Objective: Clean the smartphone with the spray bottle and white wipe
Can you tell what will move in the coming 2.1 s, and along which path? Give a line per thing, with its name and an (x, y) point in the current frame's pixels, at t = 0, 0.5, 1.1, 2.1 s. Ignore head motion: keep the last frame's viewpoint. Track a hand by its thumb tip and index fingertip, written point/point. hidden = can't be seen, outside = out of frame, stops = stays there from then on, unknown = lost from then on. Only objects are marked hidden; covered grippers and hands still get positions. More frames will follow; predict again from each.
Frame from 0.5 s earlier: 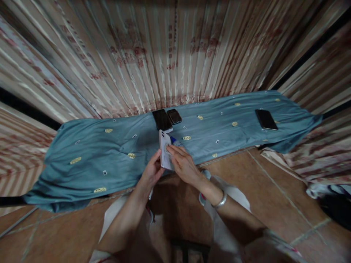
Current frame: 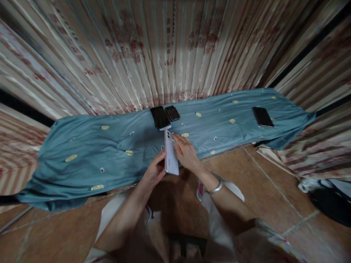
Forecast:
white smartphone: (171, 152) (164, 148) (158, 144) (158, 140)
white wipe: (174, 142) (166, 145) (165, 159) (170, 156)
left hand: (170, 153)/(169, 153) (163, 147)/(164, 149) (157, 145)/(161, 142) (163, 143)/(149, 136)
right hand: (177, 144)/(170, 135) (171, 153)/(162, 143) (160, 168)/(157, 154) (167, 155)/(163, 150)

